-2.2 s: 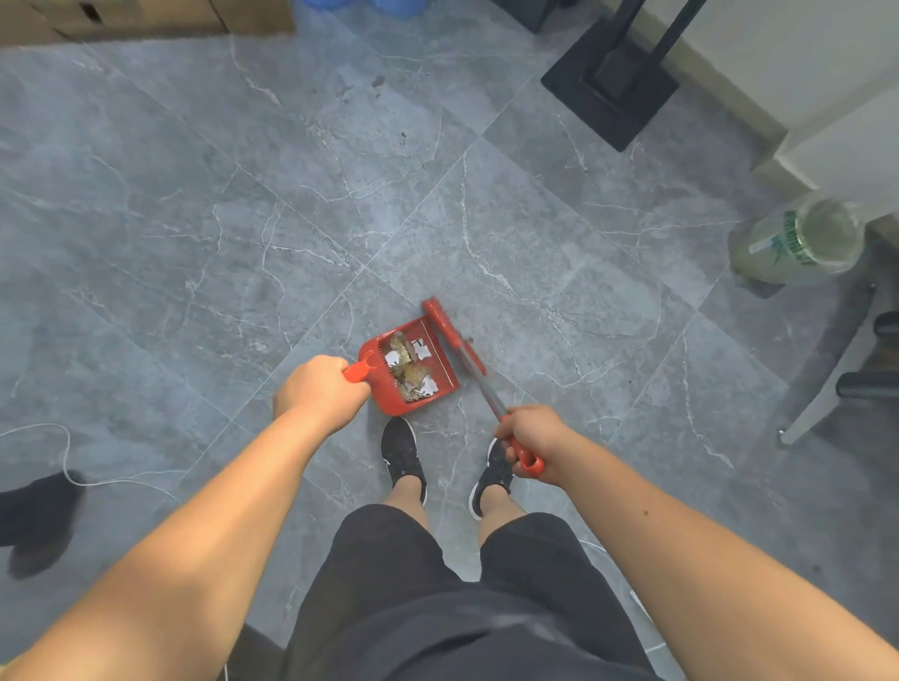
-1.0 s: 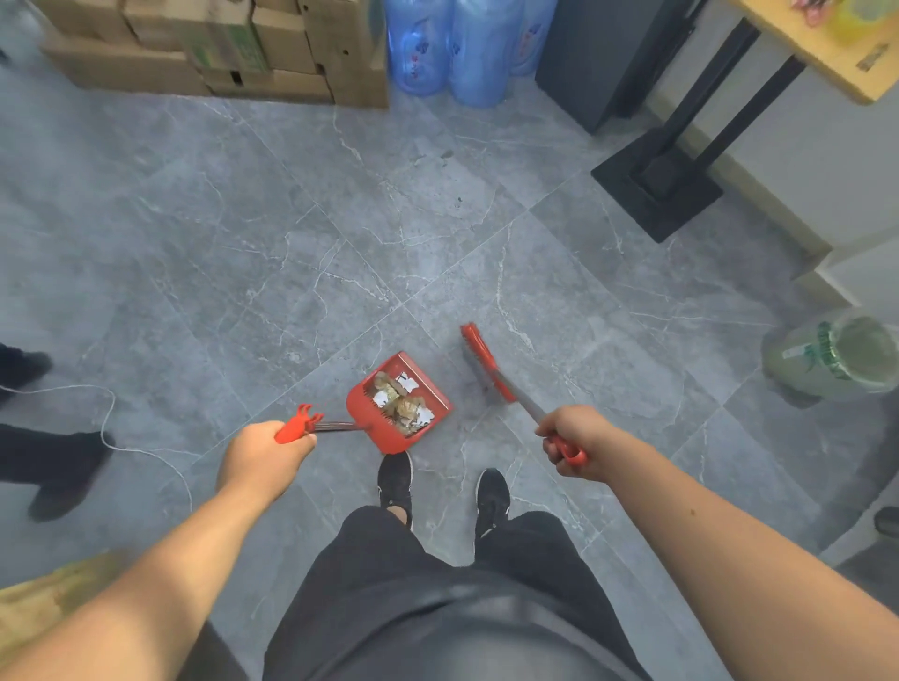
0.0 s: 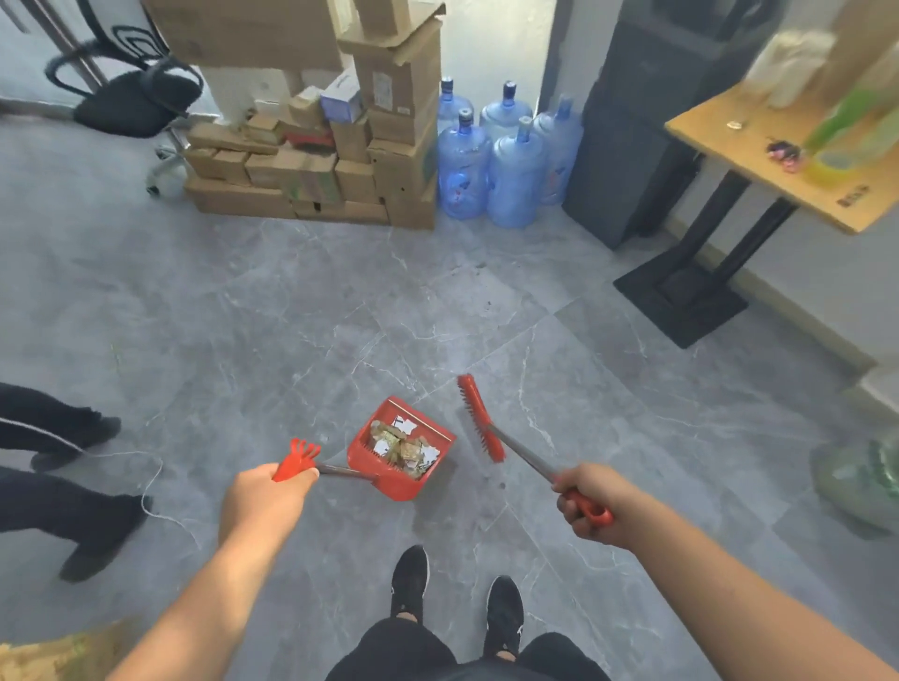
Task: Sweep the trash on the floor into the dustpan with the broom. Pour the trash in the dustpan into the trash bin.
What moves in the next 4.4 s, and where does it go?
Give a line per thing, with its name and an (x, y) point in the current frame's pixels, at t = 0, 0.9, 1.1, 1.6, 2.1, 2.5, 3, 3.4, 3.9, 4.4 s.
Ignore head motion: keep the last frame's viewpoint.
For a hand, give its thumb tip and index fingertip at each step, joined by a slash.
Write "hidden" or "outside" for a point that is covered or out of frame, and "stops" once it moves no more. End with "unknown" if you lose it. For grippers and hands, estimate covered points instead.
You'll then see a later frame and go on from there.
red broom with metal handle: (511, 444) (715, 678) outside outside outside outside outside outside outside outside
red long-handled dustpan: (391, 461) (568, 519) (613, 566) (790, 602) outside outside outside outside outside outside
pile of cardboard and paper scraps: (402, 447) (594, 520) (645, 578) (838, 618) outside outside outside outside outside outside
left hand: (314, 469)/(306, 488) (516, 420)/(496, 420) (572, 443)/(550, 440) (742, 483)/(710, 476) (893, 440)/(869, 439) outside outside outside outside outside
right hand: (559, 497)/(563, 491) outside outside outside outside outside outside outside outside outside

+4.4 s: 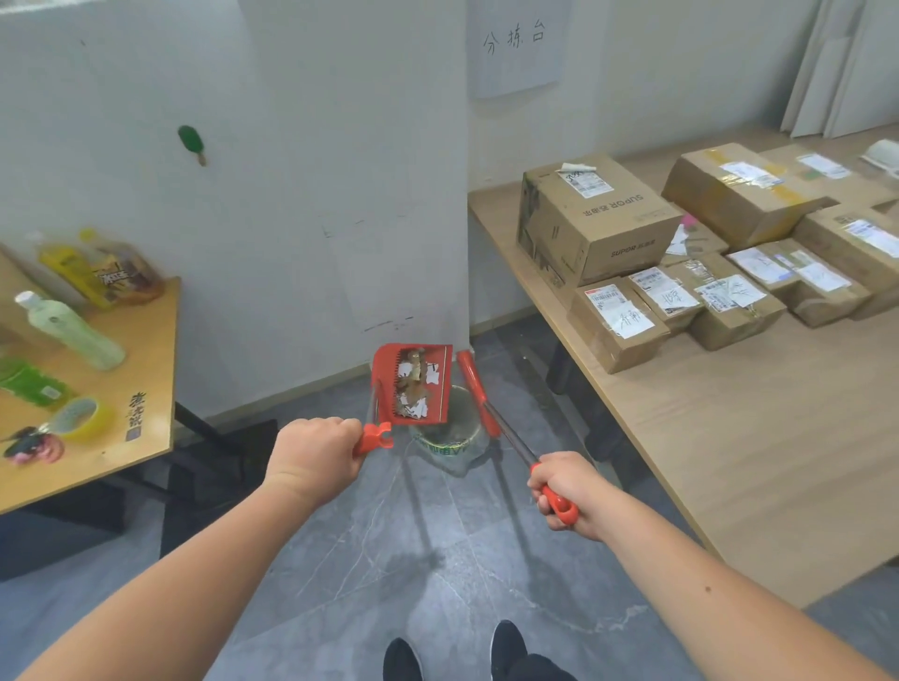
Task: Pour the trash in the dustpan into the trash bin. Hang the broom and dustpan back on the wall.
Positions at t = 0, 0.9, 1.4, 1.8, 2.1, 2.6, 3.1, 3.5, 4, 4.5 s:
red broom with metal handle: (503, 424) (486, 421) (484, 430) (483, 438) (486, 437) (492, 438) (493, 436) (498, 431) (480, 394) (466, 363)
red long-handled dustpan: (393, 386) (393, 376) (385, 380) (389, 384) (401, 385) (412, 386) (413, 390) (422, 378) (419, 379) (399, 448)
pile of cardboard and paper scraps: (414, 385) (414, 381) (413, 401) (415, 416) (423, 423) (441, 446) (441, 446) (441, 446) (441, 446) hidden
left hand: (357, 461)/(332, 462) (363, 463)/(354, 465) (345, 479)/(337, 479) (344, 478)/(338, 479) (373, 466)/(364, 470) (372, 474)/(365, 471) (368, 470)/(369, 470) (344, 439)/(353, 436) (395, 354)/(368, 352) (396, 284)/(373, 265)
right hand: (539, 491)/(539, 475) (519, 476)/(522, 467) (518, 485)/(520, 475) (516, 492)/(516, 482) (518, 491)/(517, 483) (523, 490)/(521, 480) (522, 478)/(519, 467) (522, 467)/(525, 457) (502, 383)/(503, 377) (440, 309)/(451, 327)

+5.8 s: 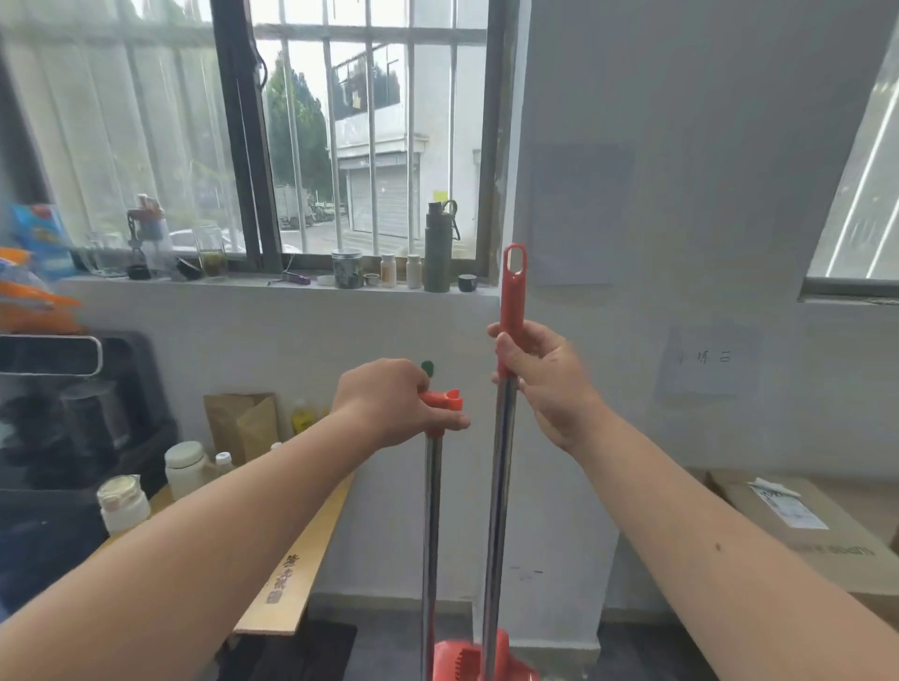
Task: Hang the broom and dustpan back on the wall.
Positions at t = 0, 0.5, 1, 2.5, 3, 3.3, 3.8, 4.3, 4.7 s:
red broom with metal handle: (499, 491) (416, 434) (410, 418) (436, 394) (431, 401) (428, 424) (425, 437) stops
red long-handled dustpan: (449, 657) (373, 552) (362, 494) (423, 408) (418, 417) (411, 434) (410, 455) (410, 462) (410, 468)
left hand: (474, 413)/(411, 414) (414, 379)/(364, 381) (423, 372)/(380, 368) (444, 386)/(423, 390) (440, 394)/(422, 395) (436, 406)/(417, 407) (428, 419)/(416, 424) stops
right hand: (493, 335)/(487, 329) (406, 303)/(381, 318) (418, 304)/(394, 321) (438, 352)/(425, 368) (436, 356)/(426, 383) (438, 388)/(425, 395) (433, 402)/(423, 408) stops

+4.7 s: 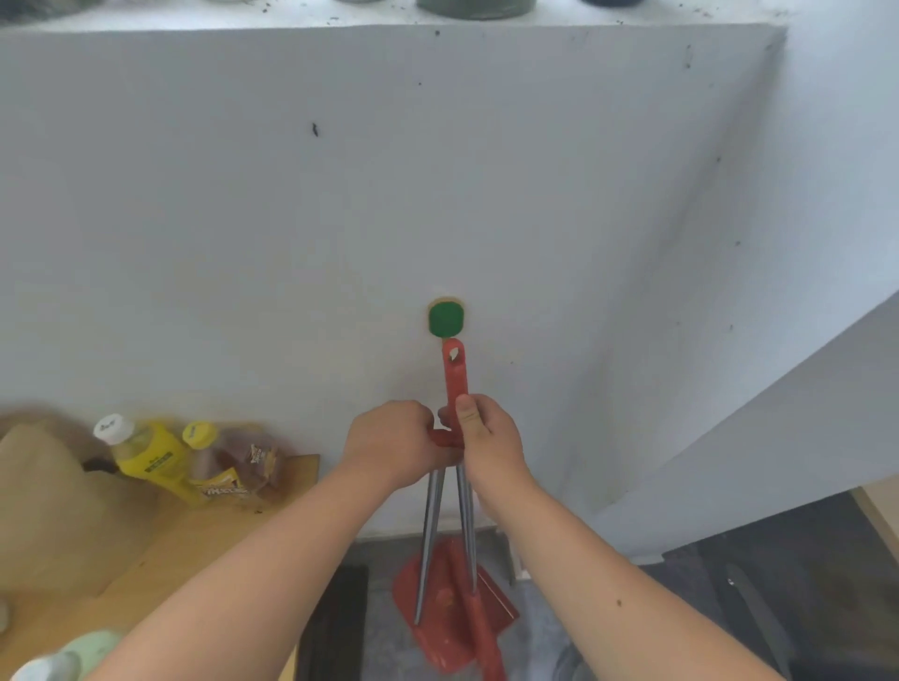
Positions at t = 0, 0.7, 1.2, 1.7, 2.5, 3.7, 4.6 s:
red broom with metal handle: (465, 508) (469, 538) (449, 569) (445, 570) (417, 578) (404, 574) (422, 531)
red long-handled dustpan: (442, 604) (454, 635) (449, 673) outside outside outside (430, 641)
left hand: (463, 444)/(421, 450) (464, 457)/(418, 471) (461, 492)/(406, 496) (443, 505)/(404, 504) (451, 508)/(384, 506) (420, 512)/(380, 509) (447, 486)/(398, 486)
right hand: (463, 396)/(443, 409) (455, 394)/(436, 421) (444, 397)/(422, 429) (442, 376)/(429, 412) (449, 358)/(421, 390) (431, 404)/(403, 426) (436, 413)/(422, 416)

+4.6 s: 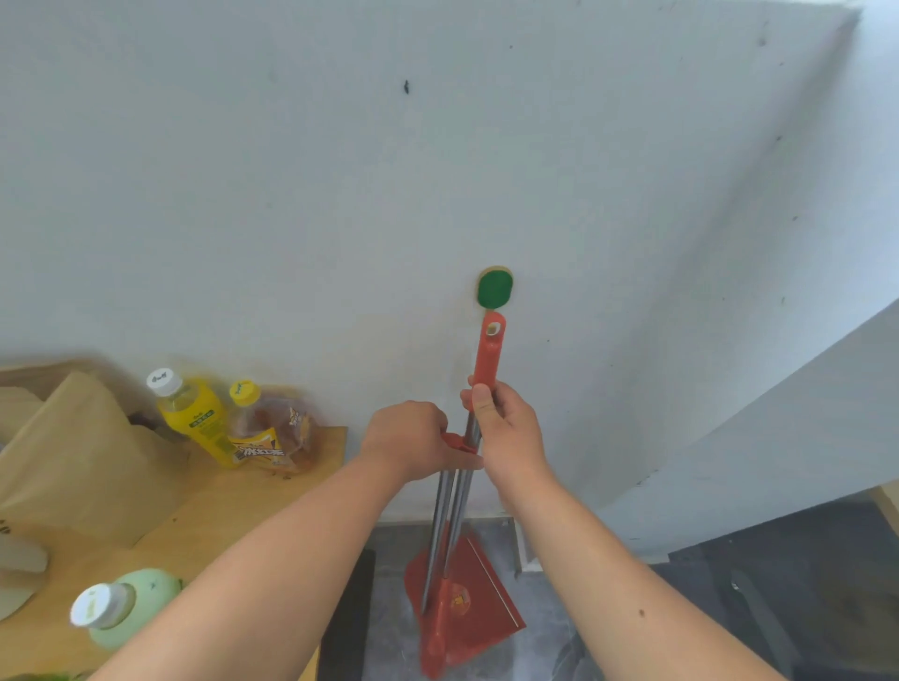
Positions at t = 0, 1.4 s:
red broom with metal handle: (462, 491) (474, 467)
red long-handled dustpan: (464, 600) (468, 524)

